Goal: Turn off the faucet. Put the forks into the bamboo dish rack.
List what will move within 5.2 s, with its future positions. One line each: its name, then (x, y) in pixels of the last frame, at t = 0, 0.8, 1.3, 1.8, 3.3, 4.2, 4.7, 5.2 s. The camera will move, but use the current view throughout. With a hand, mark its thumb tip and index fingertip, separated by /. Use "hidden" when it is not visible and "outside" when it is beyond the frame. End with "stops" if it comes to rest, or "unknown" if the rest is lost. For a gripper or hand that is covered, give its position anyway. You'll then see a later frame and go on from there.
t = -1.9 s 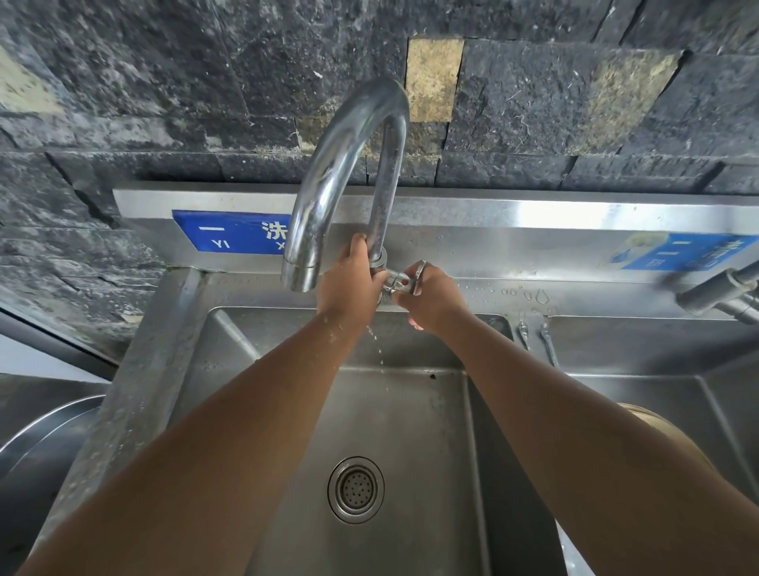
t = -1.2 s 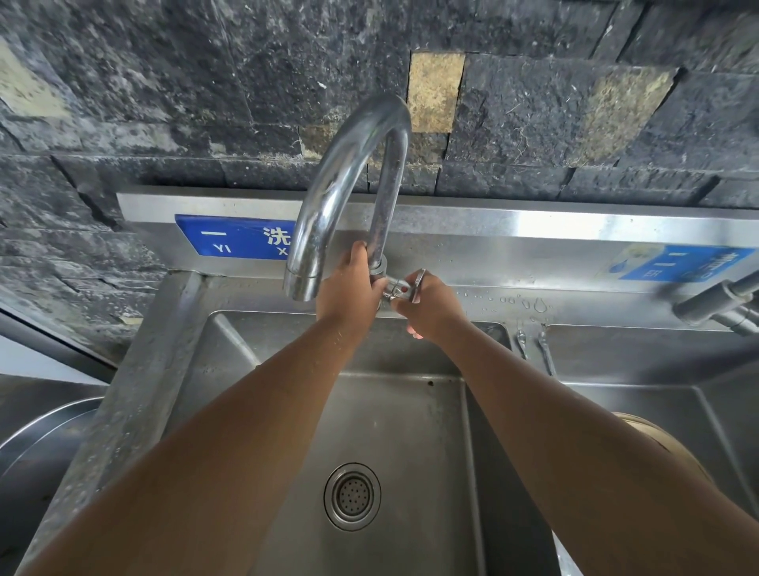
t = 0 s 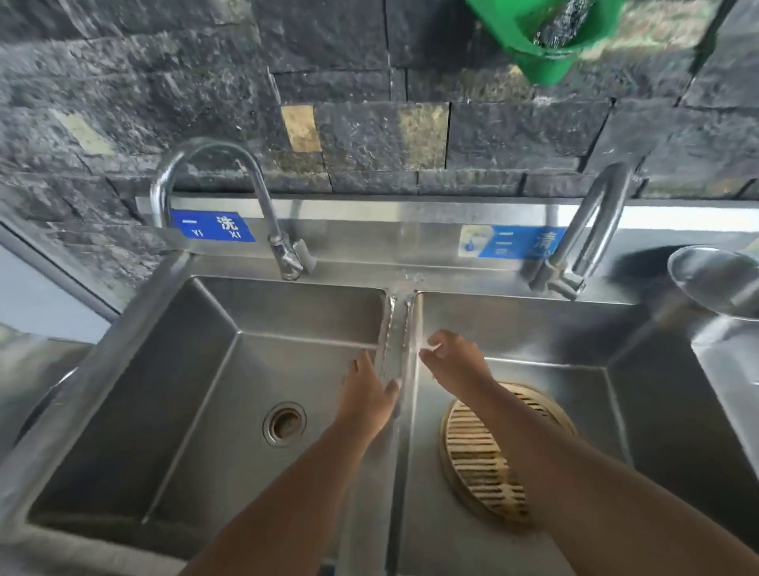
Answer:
long twisted metal fork-spoon: (404, 336) (410, 366) (471, 396) (513, 443) (521, 450) stops
left hand: (396, 378)/(365, 355) (406, 429)/(363, 402) (401, 421)/(363, 398) (402, 419)/(366, 399) (402, 419)/(369, 401) (403, 419)/(370, 402) (401, 419)/(371, 404) (402, 418)/(368, 395)
right hand: (422, 351)/(425, 347) (418, 354)/(415, 365) (471, 392)/(471, 403) (521, 455)/(515, 456) (519, 446)/(521, 460) (517, 448)/(518, 462) (515, 448)/(517, 462) (503, 418)/(519, 433)

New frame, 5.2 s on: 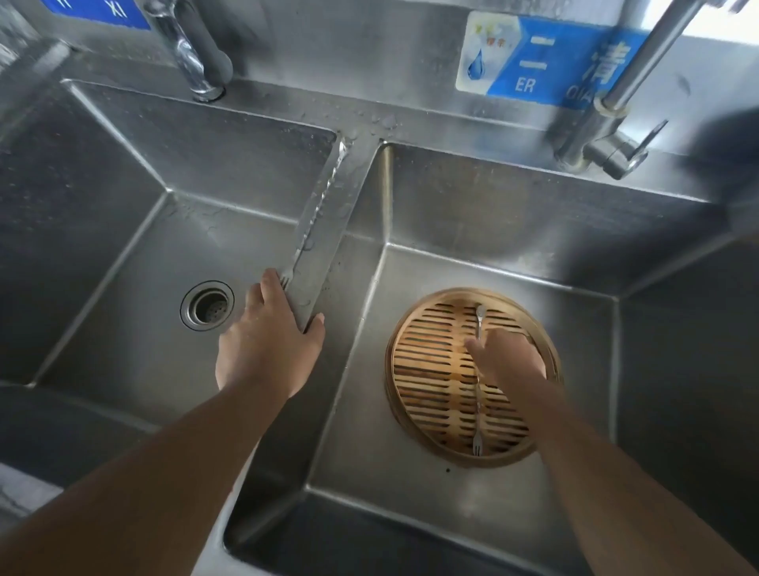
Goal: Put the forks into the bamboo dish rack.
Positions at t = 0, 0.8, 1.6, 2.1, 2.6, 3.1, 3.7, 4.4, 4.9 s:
long twisted metal fork-spoon: (317, 211) (317, 211) (401, 276) (447, 369) (447, 372) (442, 369) stops
left hand: (318, 310)/(273, 273) (321, 342)/(278, 291) (318, 320)/(268, 279) (318, 315)/(268, 276) (318, 313)/(274, 280) (318, 313)/(279, 287) stops
right hand: (469, 335)/(485, 356) (315, 200)/(360, 218) (414, 270)/(404, 281) (454, 360)/(447, 371) (451, 362)/(447, 370) (445, 357)/(446, 365) (447, 358)/(445, 367) stops

